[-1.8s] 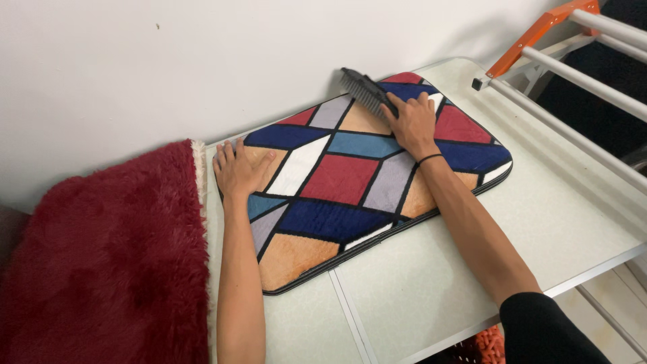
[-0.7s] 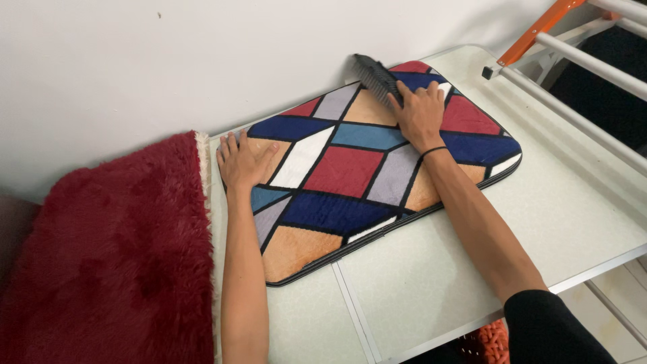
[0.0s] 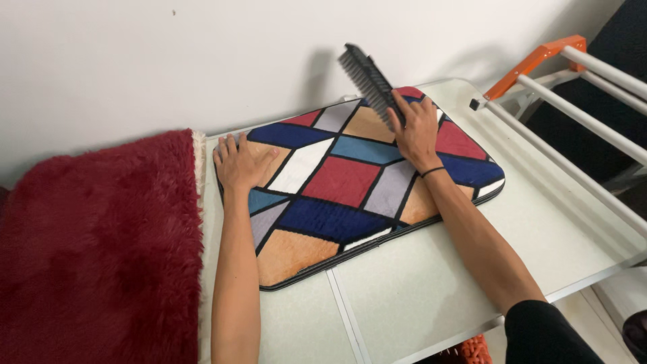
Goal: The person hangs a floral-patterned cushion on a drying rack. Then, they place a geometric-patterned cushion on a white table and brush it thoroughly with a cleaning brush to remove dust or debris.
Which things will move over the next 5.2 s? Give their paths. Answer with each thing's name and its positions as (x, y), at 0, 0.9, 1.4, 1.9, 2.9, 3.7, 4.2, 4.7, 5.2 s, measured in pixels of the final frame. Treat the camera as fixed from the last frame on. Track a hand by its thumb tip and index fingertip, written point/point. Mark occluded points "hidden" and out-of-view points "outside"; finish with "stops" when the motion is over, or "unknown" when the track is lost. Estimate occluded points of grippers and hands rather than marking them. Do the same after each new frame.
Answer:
black cleaning brush: (371, 84) (410, 101) (445, 77) (331, 145) (461, 86) (362, 163) (465, 121) (473, 106) (348, 114)
left hand: (278, 150)/(239, 132) (281, 147)/(242, 129) (282, 147)/(244, 130) (281, 148)/(244, 130) (284, 148)/(247, 130) (284, 147)/(247, 129) (286, 146)/(248, 127) (283, 147)/(245, 130) (334, 120)/(305, 111)
right hand: (388, 110)/(395, 89) (422, 121)/(431, 108) (446, 108)/(461, 94) (352, 165)/(356, 141) (466, 104)/(479, 97) (390, 188)/(392, 162) (474, 145)/(489, 132) (477, 137)/(491, 120) (356, 144)/(366, 115)

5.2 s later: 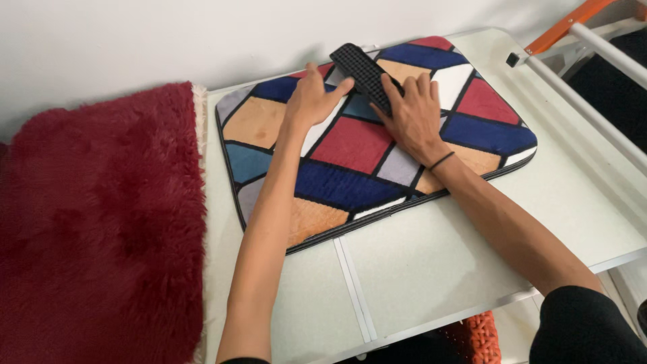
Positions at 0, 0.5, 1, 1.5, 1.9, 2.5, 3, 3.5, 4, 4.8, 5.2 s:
black cleaning brush: (364, 75) (357, 100) (397, 97) (305, 103) (220, 130) (371, 92) (350, 119) (232, 151) (298, 138) (365, 171) (240, 199)
left hand: (348, 82)/(316, 72) (364, 64)/(334, 47) (405, 57)/(383, 38) (310, 64)/(288, 48) (221, 91)/(196, 78) (382, 51)/(360, 31) (364, 85)/(339, 59) (235, 112)/(210, 93) (309, 95)/(285, 62) (382, 132)/(364, 96) (244, 158)/(220, 130)
right hand: (371, 109)/(384, 76) (385, 68)/(392, 42) (410, 70)/(403, 50) (406, 68)/(404, 51) (406, 69)/(403, 52) (408, 68)/(406, 51) (411, 63)/(408, 49) (417, 58)/(412, 47) (420, 57)/(418, 45) (423, 54)/(419, 39) (422, 51)/(418, 35)

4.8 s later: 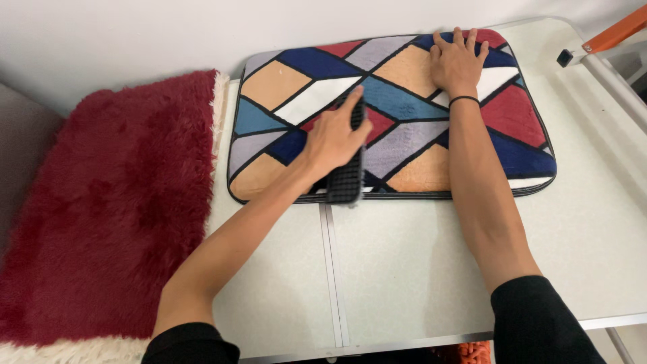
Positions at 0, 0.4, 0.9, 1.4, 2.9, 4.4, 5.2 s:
black cleaning brush: (348, 162) (230, 176) (263, 109) (357, 75) (256, 79) (266, 53) (250, 154)
left hand: (366, 124)/(355, 86) (235, 138)/(218, 110) (269, 70)/(251, 34) (366, 39)/(342, 7) (236, 96)/(234, 92) stops
right hand: (434, 45)/(434, 29) (430, 41)/(431, 24) (427, 44)/(430, 27) (408, 49)/(422, 35) (279, 98)/(261, 75) (281, 69)/(270, 46) (279, 175)/(254, 149)

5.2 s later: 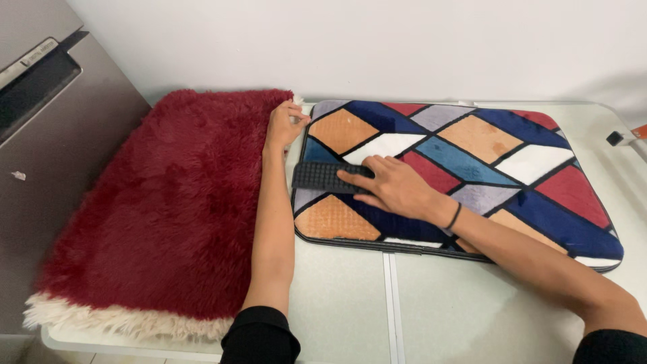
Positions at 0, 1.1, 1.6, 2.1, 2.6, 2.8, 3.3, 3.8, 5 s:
black cleaning brush: (333, 178) (381, 89) (352, 148) (393, 105) (406, 94) (399, 111) (382, 188) (364, 244) (433, 187)
left hand: (308, 120)/(304, 117) (311, 116)/(310, 112) (313, 118)/(310, 117) (312, 117)/(312, 106) (306, 119)/(316, 107) (304, 120)/(316, 110) (311, 116)/(316, 112) (330, 134)/(315, 112) (331, 133)/(317, 112)
right hand: (356, 202)/(339, 174) (388, 106)/(385, 86) (373, 171)/(361, 145) (408, 138)/(405, 108) (418, 114)/(413, 91) (413, 135)/(407, 109) (405, 212)/(390, 182) (399, 258)/(373, 232) (459, 215)/(444, 183)

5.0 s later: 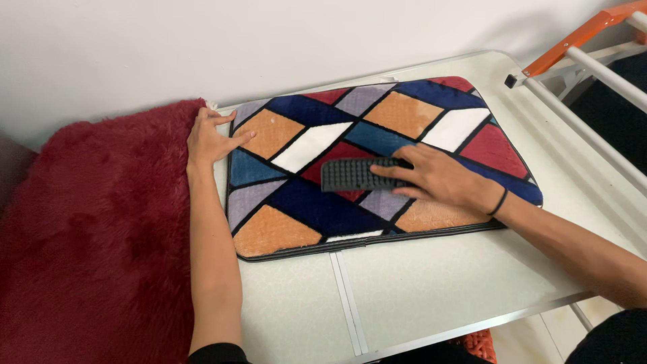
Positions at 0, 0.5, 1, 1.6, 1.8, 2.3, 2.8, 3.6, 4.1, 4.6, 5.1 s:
black cleaning brush: (364, 174) (379, 253) (435, 60) (445, 85) (445, 62) (470, 102) (504, 189) (475, 109) (427, 78) (476, 111) (517, 198)
geometric-patterned cushion: (376, 164) (376, 164) (376, 164) (376, 164) (376, 164) (376, 164) (386, 170) (369, 172) (370, 171) (368, 173) (373, 179)
left hand: (254, 138)/(234, 118) (259, 131)/(240, 109) (349, 98)/(342, 84) (428, 96)/(418, 63) (432, 82)/(414, 61) (452, 122)/(431, 96) (481, 208)/(454, 176) (456, 141)/(427, 115) (423, 103)/(399, 90) (465, 138)/(446, 116) (489, 226)/(467, 191)
right hand: (393, 196)/(373, 168) (418, 261)/(387, 235) (444, 81)/(442, 57) (502, 64)/(498, 48) (505, 73)/(496, 67) (502, 82)/(497, 70) (500, 91)/(491, 81) (476, 100)/(469, 91) (483, 100)/(475, 93) (476, 99)/(477, 88) (476, 90)/(475, 88)

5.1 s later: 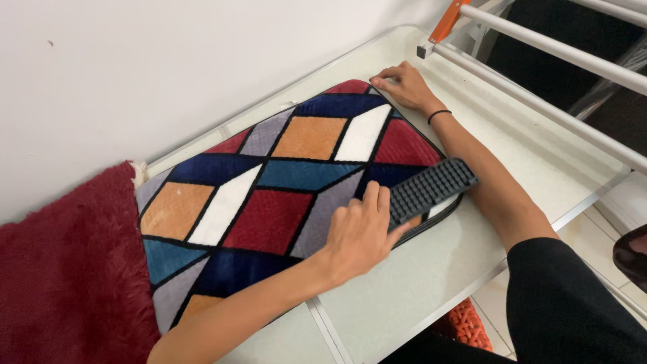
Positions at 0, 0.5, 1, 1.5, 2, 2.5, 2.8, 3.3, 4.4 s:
black cleaning brush: (425, 192) (418, 183) (272, 110) (196, 134) (230, 124) (346, 116) (332, 96) (294, 105) (291, 101)
left hand: (409, 228)/(379, 199) (395, 220)/(361, 186) (272, 134)/(242, 126) (201, 150)/(171, 149) (231, 145)/(201, 144) (336, 138)/(309, 122) (324, 115)/(298, 100) (292, 124)/(263, 113) (296, 126)/(266, 106)
right hand: (373, 84)/(374, 81) (367, 101)/(365, 84) (364, 102)/(362, 88) (363, 110)/(361, 97) (361, 109)/(360, 96) (373, 94)/(364, 88) (377, 94)/(371, 89) (374, 96)/(367, 92) (369, 93)/(369, 93)

